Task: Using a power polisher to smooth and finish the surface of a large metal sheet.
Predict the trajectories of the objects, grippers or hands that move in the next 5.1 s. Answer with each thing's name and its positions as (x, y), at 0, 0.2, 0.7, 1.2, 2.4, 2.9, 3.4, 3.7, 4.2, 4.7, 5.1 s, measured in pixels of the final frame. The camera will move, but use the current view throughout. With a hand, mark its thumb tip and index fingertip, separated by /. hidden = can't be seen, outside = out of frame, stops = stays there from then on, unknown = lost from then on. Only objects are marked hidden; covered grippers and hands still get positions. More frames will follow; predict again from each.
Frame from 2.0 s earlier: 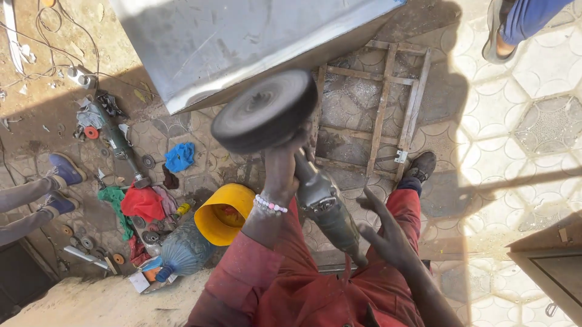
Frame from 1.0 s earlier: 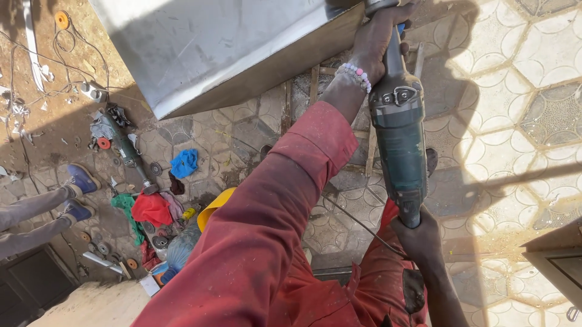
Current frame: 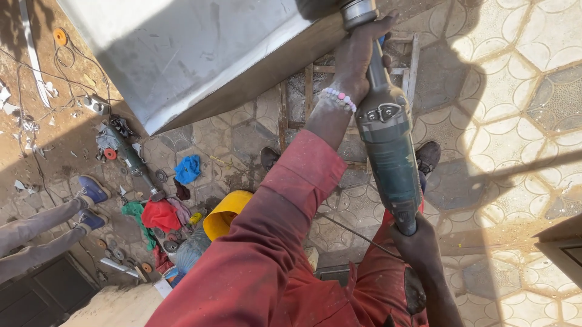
green power polisher with buffing wheel: (384, 123) (356, 129) (356, 132) (373, 123) (350, 125) (400, 118) (373, 128) (360, 131) (358, 133) (392, 118) (299, 155)
blue polishing compound bar: (382, 41) (343, 56) (341, 60) (364, 48) (344, 50) hidden hidden hidden hidden hidden hidden
left hand: (398, 17)/(387, 30) (352, 33)/(347, 41) (351, 36)/(346, 50) (376, 28)/(368, 39) (356, 32)/(348, 41) (408, 18)/(406, 33) (374, 32)/(369, 41) (354, 37)/(348, 46) (352, 43)/(348, 44) (390, 23)/(381, 39) (272, 86)/(269, 94)
right hand: (391, 228)/(401, 232) (385, 230)/(392, 229) (386, 230)/(395, 230) (395, 226)/(405, 230) (366, 228)/(374, 232) (404, 229)/(410, 231) (396, 230)/(405, 231) (398, 229)/(406, 229) (393, 229)/(403, 230) (413, 223)/(423, 225) (363, 233)/(364, 224)

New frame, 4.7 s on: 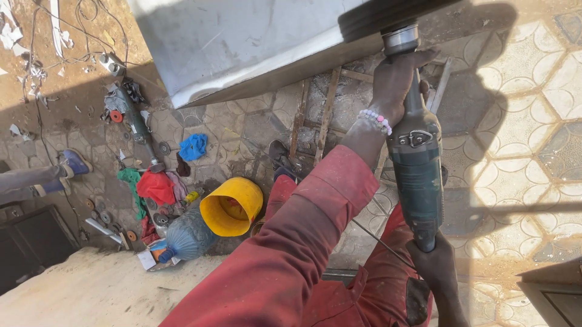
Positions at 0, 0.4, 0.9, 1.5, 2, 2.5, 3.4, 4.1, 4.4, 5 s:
green power polisher with buffing wheel: (416, 141) (316, 158) (239, 169) (172, 210) (125, 185) (126, 108) (64, 13) outside outside (281, 39)
left hand: (438, 50)/(423, 63) (307, 86)/(300, 93) (197, 122)/(201, 128) (112, 197)/(115, 202) (59, 157)/(67, 163) (62, 41)/(63, 40) outside outside outside (329, 35)/(338, 33)
right hand: (413, 245)/(421, 248) (362, 245)/(364, 236) (312, 230)/(317, 212) (266, 204)/(268, 189) (236, 198)/(235, 176) (224, 194)/(228, 191) (68, 154)/(89, 156) (63, 98)/(92, 94) (69, 62)/(88, 73) (167, 69)/(171, 73)

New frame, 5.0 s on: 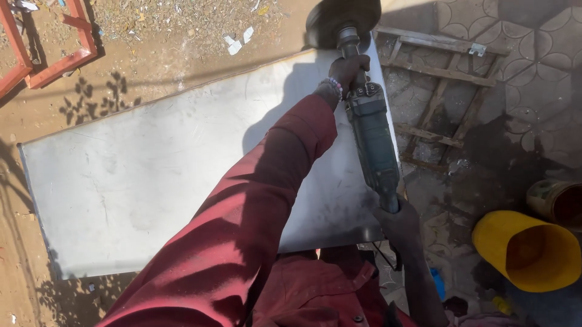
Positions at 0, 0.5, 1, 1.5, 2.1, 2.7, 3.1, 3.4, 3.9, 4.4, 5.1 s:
green power polisher with buffing wheel: (366, 104) (365, 107) (350, 111) (383, 113) (370, 115) (364, 115) (329, 124) (380, 110) (333, 121) (370, 112) (351, 119)
left hand: (367, 68)/(363, 67) (368, 69)/(364, 69) (352, 71)/(347, 72) (393, 67)/(381, 72) (371, 75)/(365, 74) (365, 73)/(359, 72) (333, 85)/(320, 86) (383, 68)/(378, 72) (332, 83)/(326, 84) (373, 72)/(368, 75) (354, 76)/(350, 83)
right hand: (377, 211)/(379, 212) (381, 213)/(381, 209) (359, 209)/(366, 208) (389, 221)/(398, 216) (377, 220)/(381, 216) (375, 217)/(379, 207) (347, 223)/(360, 204) (390, 217)/(396, 222) (358, 221)/(361, 217) (378, 221)/(382, 218) (361, 226)/(372, 216)

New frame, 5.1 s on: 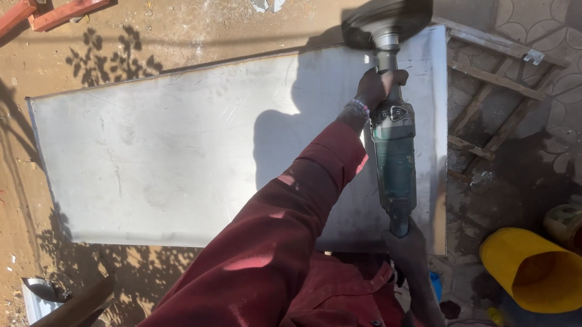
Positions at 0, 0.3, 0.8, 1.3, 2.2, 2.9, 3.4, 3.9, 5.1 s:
green power polisher with buffing wheel: (393, 122) (345, 125) (378, 123) (306, 119) (324, 137) (411, 118) (383, 126) (390, 127) (396, 124)
left hand: (409, 78)/(399, 82) (357, 82)/(343, 80) (383, 82)/(378, 83) (305, 79)/(304, 80) (334, 91)/(322, 93) (425, 74)/(418, 77) (392, 80)/(388, 83) (403, 81)/(398, 83) (404, 79)/(397, 77)
right hand: (383, 233)/(394, 223) (347, 228)/(358, 218) (372, 235)/(379, 235) (330, 222)/(331, 212) (346, 237)/(351, 229) (395, 230)/(400, 230) (374, 235)/(380, 232) (383, 237)/(386, 232) (386, 236)/(393, 237)

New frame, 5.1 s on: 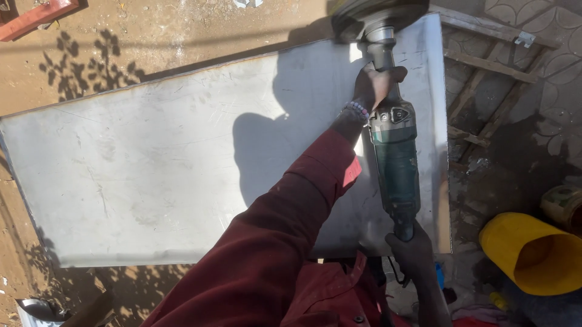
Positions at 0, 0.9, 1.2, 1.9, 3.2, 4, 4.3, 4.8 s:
green power polisher with buffing wheel: (393, 124) (419, 116) (419, 120) (389, 120) (378, 130) (295, 132) (327, 138) (304, 201)
left hand: (399, 78)/(392, 75) (435, 65)/(424, 65) (436, 68)/(427, 68) (400, 73)/(392, 73) (387, 85)/(382, 87) (297, 89)/(287, 87) (336, 96)/(326, 92) (292, 158)/(287, 159)
right hand: (390, 238)/(398, 239) (401, 231)/(407, 232) (400, 232)/(405, 231) (390, 233)/(391, 220) (382, 239)/(385, 231) (321, 230)/(330, 217) (335, 235)/(348, 218) (363, 275)/(369, 249)

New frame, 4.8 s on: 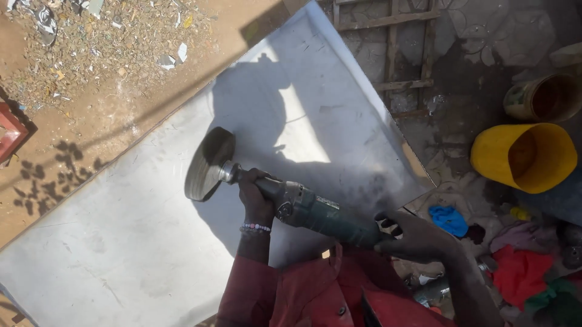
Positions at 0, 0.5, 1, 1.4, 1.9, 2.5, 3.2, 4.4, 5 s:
green power polisher with buffing wheel: (296, 204) (302, 237) (295, 245) (297, 244) (296, 251) (293, 251) (290, 249) (352, 90) (354, 81)
blue polishing compound bar: hidden hidden (267, 199) outside (328, 8) (325, 15) (239, 162) hidden hidden
left hand: (267, 172)/(264, 174) (265, 212)/(267, 212) (250, 216)/(261, 203) (251, 225)/(253, 211) (256, 232)/(255, 220) (253, 233)/(252, 222) (246, 230)/(230, 213) (333, 46)/(328, 47) (334, 37)/(328, 40)
right hand: (376, 245)/(374, 219) (259, 201)/(255, 199) (268, 188)/(269, 192) outside (334, 5)/(335, 2) (336, 14)/(335, 15) (239, 159)/(243, 161) (410, 190)/(420, 192) (414, 177)/(421, 177)

